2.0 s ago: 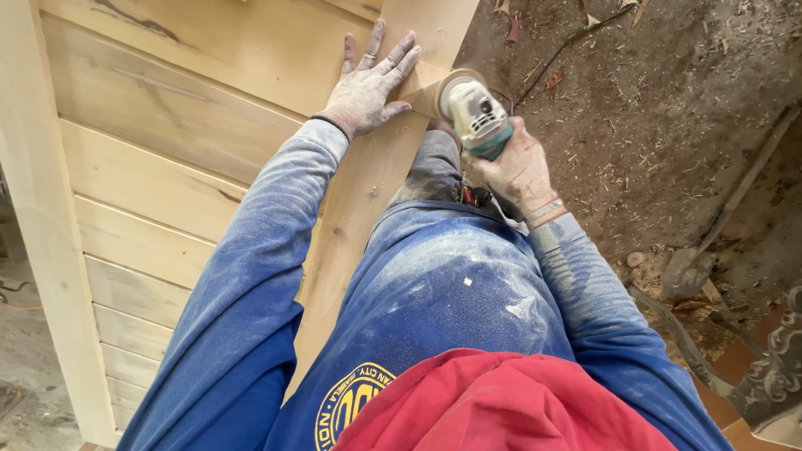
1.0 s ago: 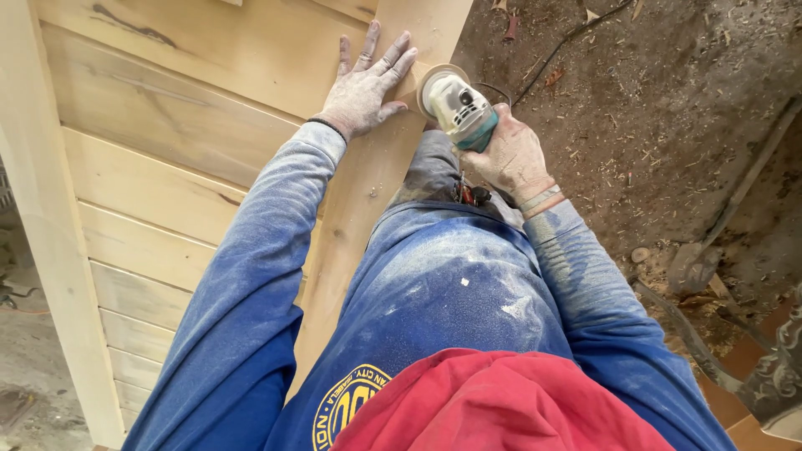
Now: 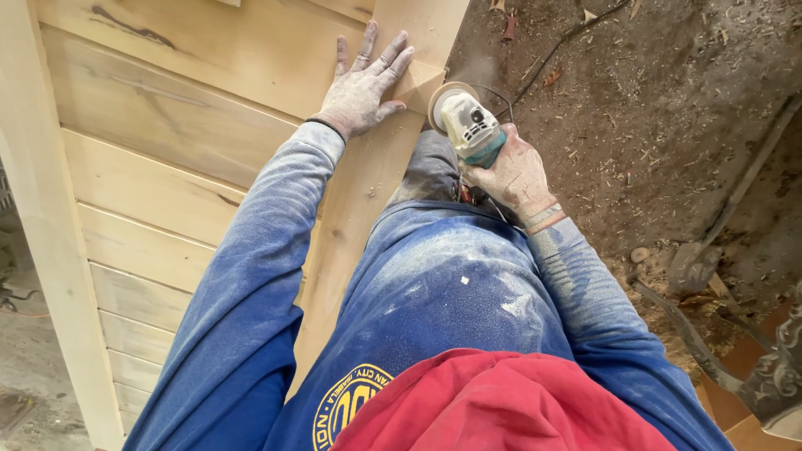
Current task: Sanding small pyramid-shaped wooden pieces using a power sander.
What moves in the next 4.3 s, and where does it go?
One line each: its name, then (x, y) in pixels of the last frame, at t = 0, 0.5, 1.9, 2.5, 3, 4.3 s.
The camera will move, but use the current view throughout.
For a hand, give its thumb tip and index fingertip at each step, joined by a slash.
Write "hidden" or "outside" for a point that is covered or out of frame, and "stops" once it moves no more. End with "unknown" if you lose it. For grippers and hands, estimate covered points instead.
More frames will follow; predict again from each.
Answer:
white and teal angle grinder: (470, 128) (464, 123) (463, 119) (465, 108) (461, 123) (470, 106)
worn brown sanding disc: (450, 104) (444, 100) (441, 96) (444, 81) (439, 99) (447, 83)
right hand: (460, 165)/(495, 137) (457, 165)/(494, 136) (456, 156)/(491, 126) (451, 147)/(488, 118) (454, 158)/(490, 130) (457, 144)/(494, 114)

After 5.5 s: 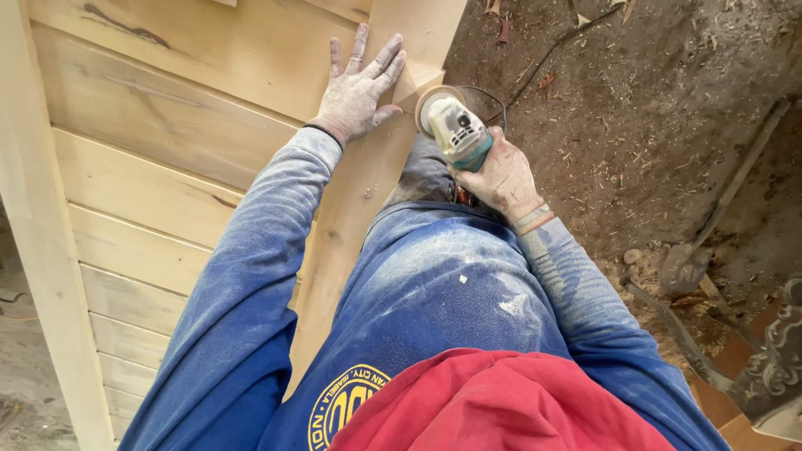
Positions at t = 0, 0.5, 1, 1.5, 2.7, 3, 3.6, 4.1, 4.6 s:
white and teal angle grinder: (459, 133) (463, 114) (471, 140) (510, 143) (473, 98) (472, 103) (469, 116) (478, 106) (488, 98)
worn brown sanding disc: (437, 108) (442, 89) (452, 117) (489, 117) (452, 73) (452, 79) (448, 92) (458, 83) (467, 75)
left hand: (399, 114)/(403, 52) (399, 113)/(403, 50) (396, 114)/(403, 52) (413, 119)/(405, 76) (404, 123)/(404, 60) stops
right hand: (450, 170)/(487, 141) (457, 155)/(492, 125) (462, 176)/(498, 150) (491, 176)/(526, 153) (453, 141)/(492, 115) (457, 145)/(495, 116) (463, 151)/(498, 121) (464, 147)/(500, 118) (469, 139)/(505, 114)

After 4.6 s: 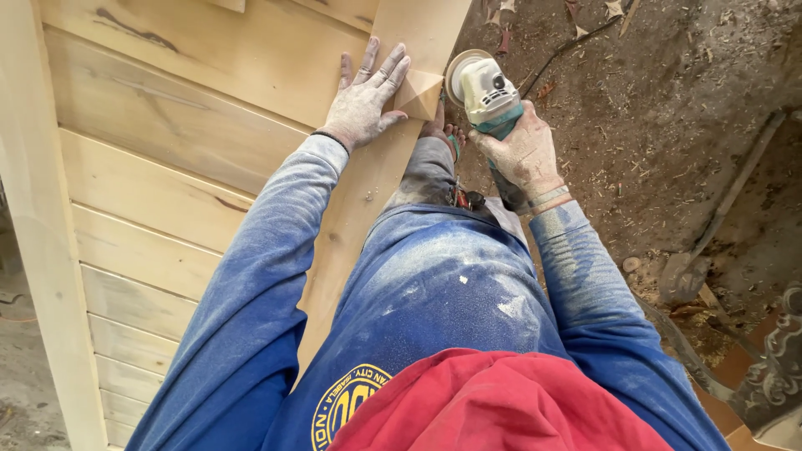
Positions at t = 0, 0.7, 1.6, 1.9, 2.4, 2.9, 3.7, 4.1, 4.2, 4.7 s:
white and teal angle grinder: (490, 96) (487, 107) (465, 116) (510, 122) (512, 134) (463, 133) (554, 138) (576, 160) (581, 158) (597, 153)
pyramid-shaped wooden piece: (420, 94) (419, 92) (414, 88) (422, 89) (419, 106) (415, 100) (419, 86) outside outside outside
worn brown sanding disc: (469, 74) (466, 85) (445, 93) (490, 98) (492, 108) (445, 108) (539, 103) (563, 123) (569, 120) (601, 78)
left hand: (404, 119)/(406, 59) (405, 118)/(405, 57) (407, 115)/(406, 53) (412, 119)/(401, 58) (402, 129)/(411, 63) (409, 129)/(413, 66) (422, 119)/(392, 64) outside outside (512, 239)/(531, 209)
right hand: (471, 137)/(507, 113) (466, 146)/(501, 126) (456, 153)/(493, 126) (490, 158)/(526, 139) (494, 167)/(528, 147) (457, 171)/(490, 140) (527, 167)/(562, 146) (545, 181)/(577, 164) (549, 181)/(581, 165) (572, 171)/(590, 139)

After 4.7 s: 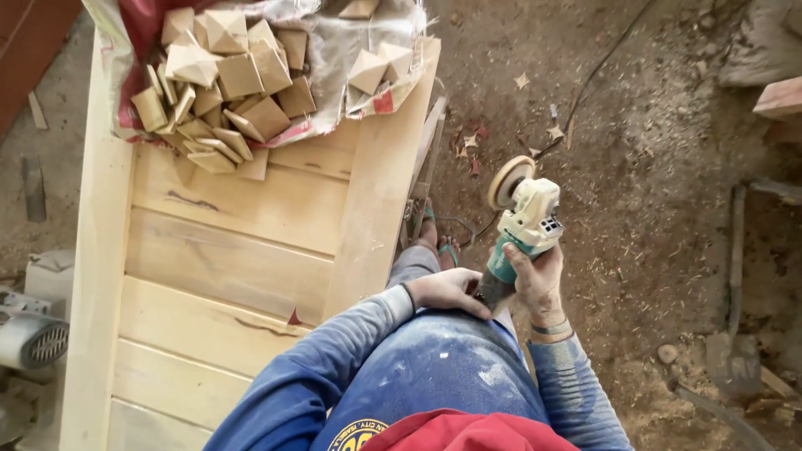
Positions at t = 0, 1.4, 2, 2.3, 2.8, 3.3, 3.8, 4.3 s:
white and teal angle grinder: (524, 232) (400, 211) (346, 226) (345, 257) (329, 327) (318, 279) (332, 265) (364, 230)
pyramid-shaped wooden piece: (360, 8) (360, 8) (360, 8) (385, 52) (419, 111) (344, 176) (218, 189) (218, 189)
worn brown sanding disc: (509, 182) (375, 159) (320, 194) (314, 241) (295, 318) (281, 267) (302, 242) (346, 190)
left hand: (484, 314)/(499, 288) (408, 271)/(398, 239) (378, 269)/(352, 260) (385, 294)/(360, 293) (380, 348)/(357, 355) (365, 300)/(340, 308) (372, 297)/(343, 298) (377, 278)/(352, 251)
right hand: (507, 247)/(518, 223) (423, 214)/(416, 207) (425, 83)/(441, 67) (389, 37)/(404, 17) (411, 97)/(426, 97) (399, 157)/(393, 112) (390, 110)/(388, 71) (570, 204)/(602, 194)

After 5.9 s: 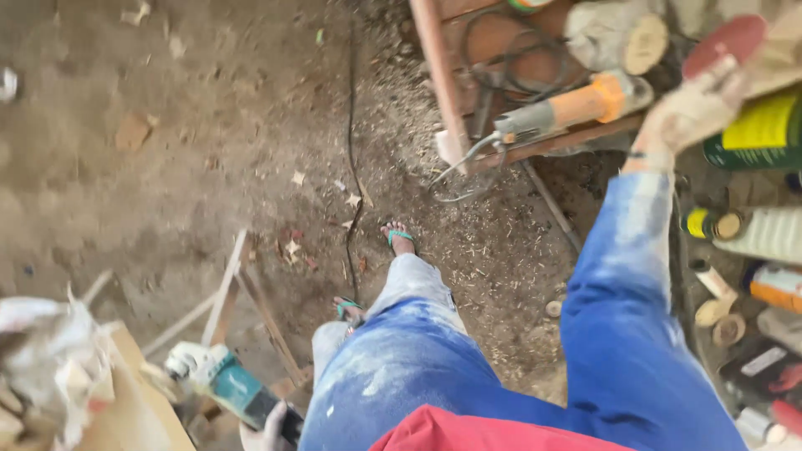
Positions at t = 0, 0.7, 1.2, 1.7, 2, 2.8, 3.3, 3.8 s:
white and teal angle grinder: (226, 380) outside outside outside outside (244, 450) (254, 445) outside
worn brown sanding disc: (159, 380) outside outside outside (197, 437) (196, 435) (202, 429) (191, 435)
red sanding disc with pale back: (724, 46) (214, 438) hidden hidden hidden hidden hidden hidden
left hand: (279, 408)/(264, 403) outside outside outside (238, 449)/(191, 445) (226, 417)/(203, 415) (237, 413)/(212, 411) (229, 418)/(204, 417)
right hand: (723, 60)/(710, 60) (237, 439)/(232, 433) (251, 424)/(235, 408) (247, 400)/(249, 386) (209, 420)/(219, 416) outside/(169, 422) outside/(168, 432) outside/(161, 438)

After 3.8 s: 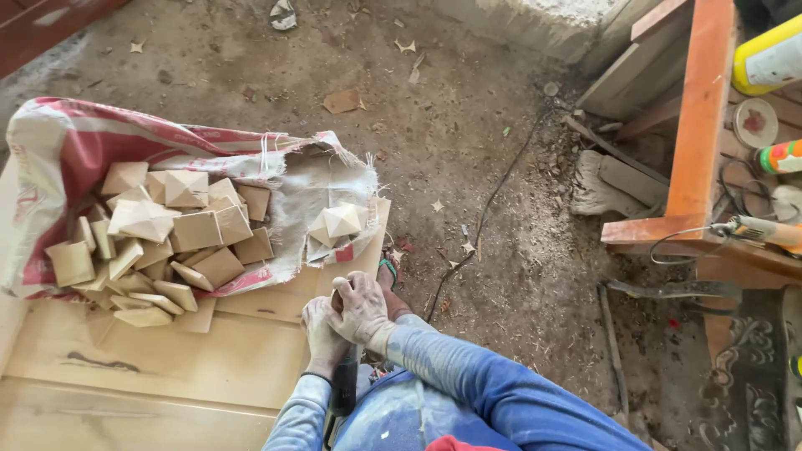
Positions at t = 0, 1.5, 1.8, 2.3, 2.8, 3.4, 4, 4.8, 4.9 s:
white and teal angle grinder: (345, 351) (338, 373) (343, 381) (346, 346) (343, 349) (337, 323) (305, 354) (301, 371) (306, 355)
worn brown sanding disc: (337, 302) hidden hidden (330, 311) (327, 310) (326, 313) (329, 323) (335, 338) (335, 338)
left hand: (355, 315)/(340, 299) (349, 326)/(326, 310) (349, 326)/(323, 309) (358, 320)/(329, 303) (356, 321)/(326, 301) (348, 319)/(309, 310) (328, 348)/(300, 333) (324, 358)/(286, 341) (328, 356)/(286, 337)
right hand: (327, 309)/(335, 284) (323, 345)/(310, 329) (326, 351)/(322, 337) (339, 307)/(331, 283) (339, 300)/(336, 282) (343, 307)/(340, 293) (344, 342)/(330, 337) (359, 287)/(356, 291) (360, 274)/(361, 280)

